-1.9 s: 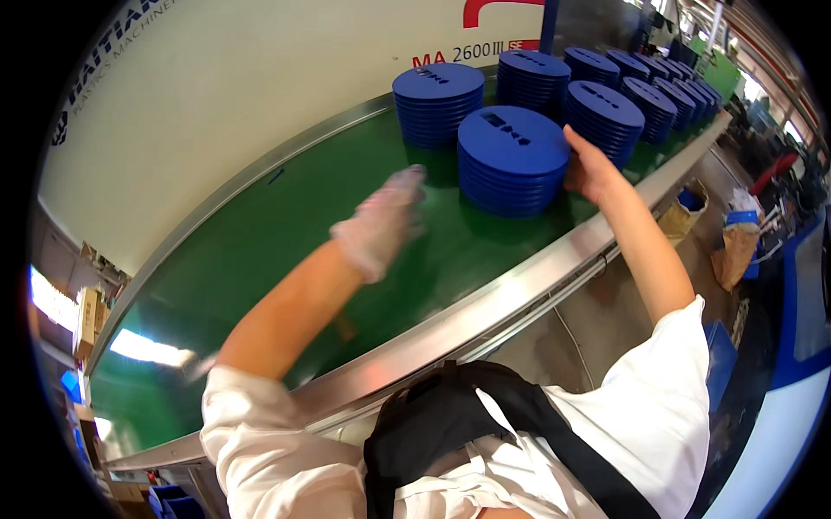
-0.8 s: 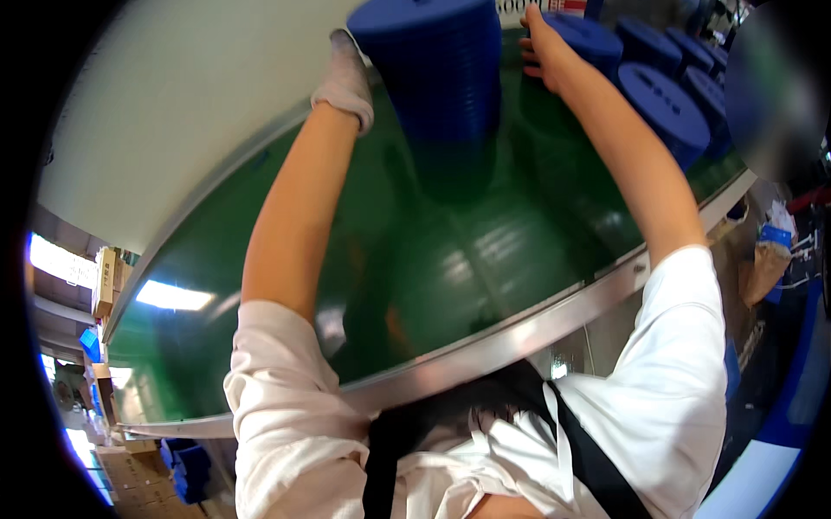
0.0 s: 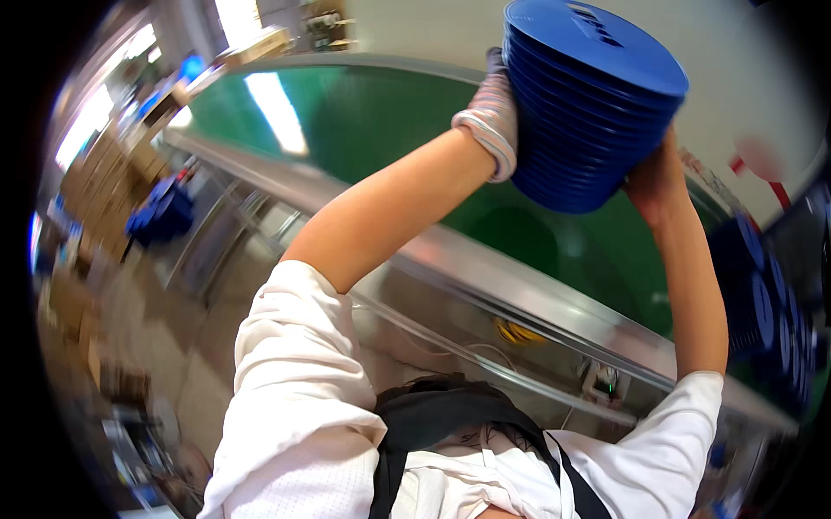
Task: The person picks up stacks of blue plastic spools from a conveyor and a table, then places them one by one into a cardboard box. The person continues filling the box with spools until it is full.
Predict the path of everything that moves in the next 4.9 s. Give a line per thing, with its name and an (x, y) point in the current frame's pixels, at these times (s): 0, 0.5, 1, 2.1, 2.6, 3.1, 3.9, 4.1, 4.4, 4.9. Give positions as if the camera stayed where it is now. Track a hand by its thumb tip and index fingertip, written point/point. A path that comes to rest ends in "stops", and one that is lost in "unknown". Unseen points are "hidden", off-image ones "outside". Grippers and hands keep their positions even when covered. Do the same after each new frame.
stack of small blue spools: (591, 80) (206, 266) (160, 303) (133, 254) (152, 243) (155, 240) hidden hidden hidden hidden
stack of small blue spools: (571, 169) (209, 320) hidden hidden (148, 251) (154, 252) hidden hidden hidden hidden
left hand: (504, 50)/(556, 72) (187, 303)/(178, 287) (154, 334)/(163, 325) (122, 260)/(131, 258) (145, 243)/(152, 242) (118, 314)/(122, 320) (119, 332)/(124, 336) (113, 331)/(117, 335) (107, 343)/(111, 347) (103, 378)/(106, 380)
right hand: (676, 116)/(628, 114) (234, 259)/(233, 257) (169, 269)/(173, 283) (143, 244)/(144, 247) (158, 237)/(161, 239) (145, 291)/(150, 290) (119, 263)/(121, 262) (106, 273)/(107, 272) (90, 317)/(92, 319) (91, 335)/(93, 334)

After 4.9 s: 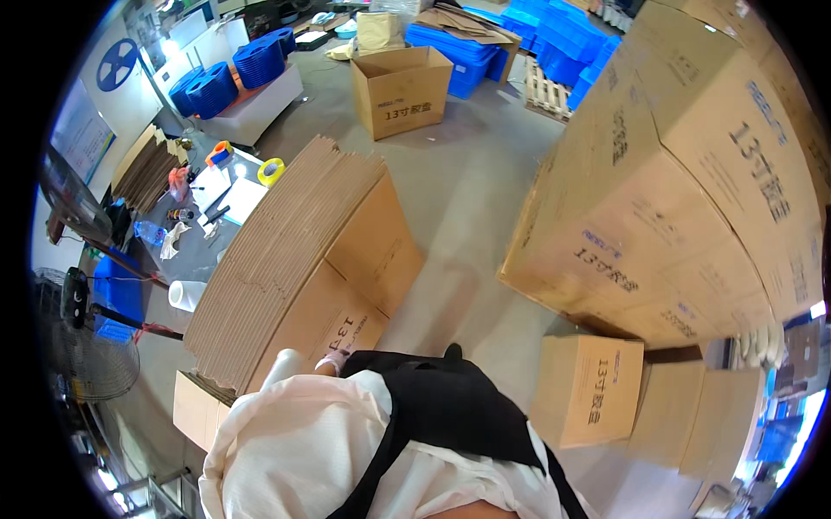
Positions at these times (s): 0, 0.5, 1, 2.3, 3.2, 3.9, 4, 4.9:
open cardboard box: (403, 91) (403, 91) (403, 91) (315, 98) (284, 114) stops
left hand: (353, 358)/(357, 355) (388, 252)/(390, 255) (381, 151)/(378, 155) (350, 138)/(353, 142) (343, 116)/(346, 119) (351, 99)/(352, 106) (351, 100)/(353, 108) (311, 56)/(310, 61)
right hand: (512, 431)/(510, 431) (518, 178)/(518, 179) (506, 179)/(509, 185) (305, 99)/(304, 100) (331, 74)/(331, 77) (334, 57)/(332, 60) (322, 53)/(319, 55) (309, 60)/(305, 65)

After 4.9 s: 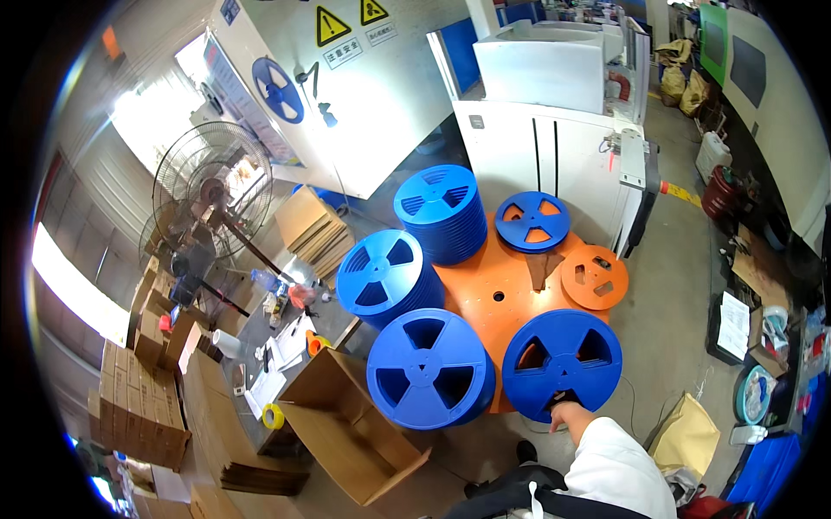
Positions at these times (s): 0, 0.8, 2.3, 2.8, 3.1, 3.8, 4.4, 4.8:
stack of large blue spools: (562, 365) (565, 365) outside outside outside outside outside outside
left hand: (435, 482)/(434, 478) outside outside outside outside outside outside outside
right hand: (549, 434)/(555, 420) (550, 430)/(556, 415) outside outside (360, 516)/(357, 515) outside/(456, 514) outside outside

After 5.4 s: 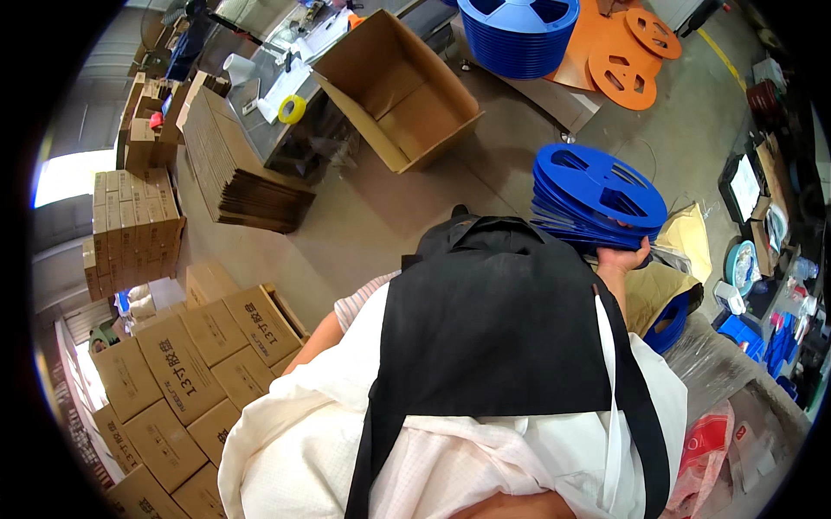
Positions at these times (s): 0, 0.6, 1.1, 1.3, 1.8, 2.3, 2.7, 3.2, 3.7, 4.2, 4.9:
stack of large blue spools: (597, 199) (599, 205) (595, 203) (592, 199) (553, 163) (504, 144) (487, 151) (490, 152) (469, 142) (449, 125) (475, 130)
small bunch of large blue spools: hidden hidden hidden hidden hidden hidden hidden (345, 144) (312, 158) (335, 135) (344, 130)
left hand: (418, 292)/(420, 282) (442, 255)/(443, 240) (422, 261)/(429, 245) (433, 259)/(435, 240) (407, 265)/(422, 234) (432, 209)/(449, 186) (422, 200)/(437, 189) (314, 207)/(334, 186) (268, 199)/(280, 188) (379, 190)/(365, 164) (305, 167)/(324, 161)
right hand: (646, 237)/(636, 222) (643, 247)/(633, 233) (641, 244)/(631, 231) (639, 235)/(627, 222) (620, 178)/(600, 172) (615, 171)/(581, 175) (597, 150)/(567, 153) (531, 139)/(513, 142) (555, 154)/(532, 142) (540, 98)/(508, 96) (532, 102)/(513, 99)

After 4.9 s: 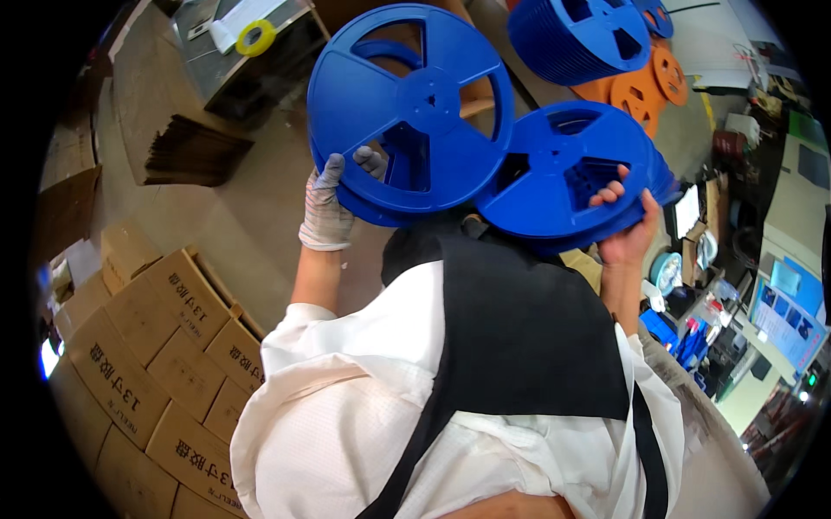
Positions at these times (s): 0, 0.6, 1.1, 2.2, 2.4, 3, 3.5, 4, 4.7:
open cardboard box: (390, 32) (390, 32) (390, 32) (390, 32) (390, 32) (390, 32) (390, 32) (390, 32) (359, 19)
stack of large blue spools: (571, 175) (564, 159) (571, 171) (572, 175) (586, 186) (597, 176) (558, 160) (548, 149) (545, 113)
small bunch of large blue spools: (410, 112) (315, 151) (474, 115) (433, 135) (418, 142) (392, 100) (405, 90) (361, 94) (361, 94)
left hand: (338, 154)/(359, 146) (337, 162)/(322, 149) (466, 216)/(474, 170) (443, 129)/(435, 107) (394, 114)/(401, 114) (376, 57)/(383, 61) (429, 43)/(417, 44) (351, 48)/(318, 39) (307, 96)/(298, 96)
right hand: (648, 193)/(622, 168) (669, 218)/(650, 189) (676, 185)/(649, 163) (630, 171)/(605, 162) (637, 186)/(623, 182) (636, 192)/(625, 186) (609, 178)/(595, 174) (601, 165)/(586, 165) (600, 124)/(585, 125)

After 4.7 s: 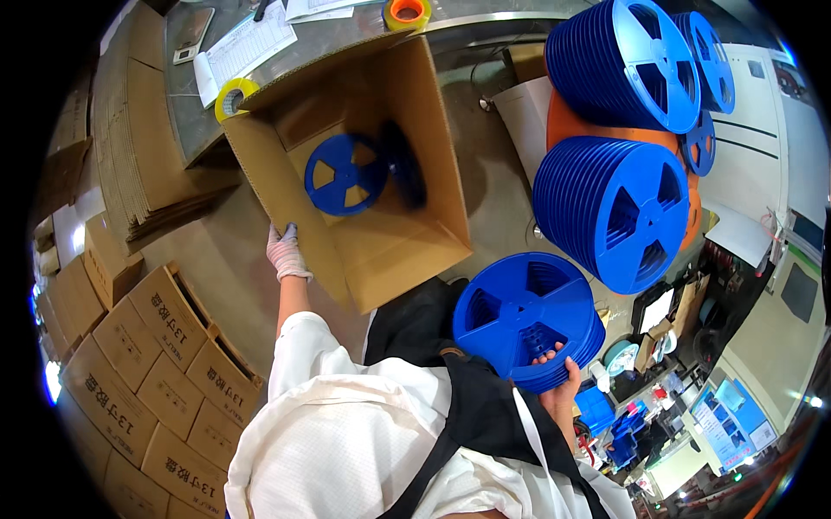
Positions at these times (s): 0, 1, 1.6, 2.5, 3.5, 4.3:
open cardboard box: (351, 169) (318, 188) (306, 187) stops
stack of large blue spools: (527, 320) (507, 316) (507, 398) (483, 407) (466, 456) (466, 437)
small bunch of large blue spools: hidden hidden hidden (360, 375) (408, 385) (314, 344)
left hand: (291, 221)/(281, 211) (376, 270)/(368, 255) (404, 393)/(433, 399) (294, 403)/(299, 380) (344, 401)/(369, 410) (227, 343)/(244, 319)
right hand: (569, 358)/(559, 344) (544, 355)/(535, 342) (556, 455)/(543, 445) (518, 428)/(516, 414) (542, 497)/(527, 478) (526, 493)/(509, 478)

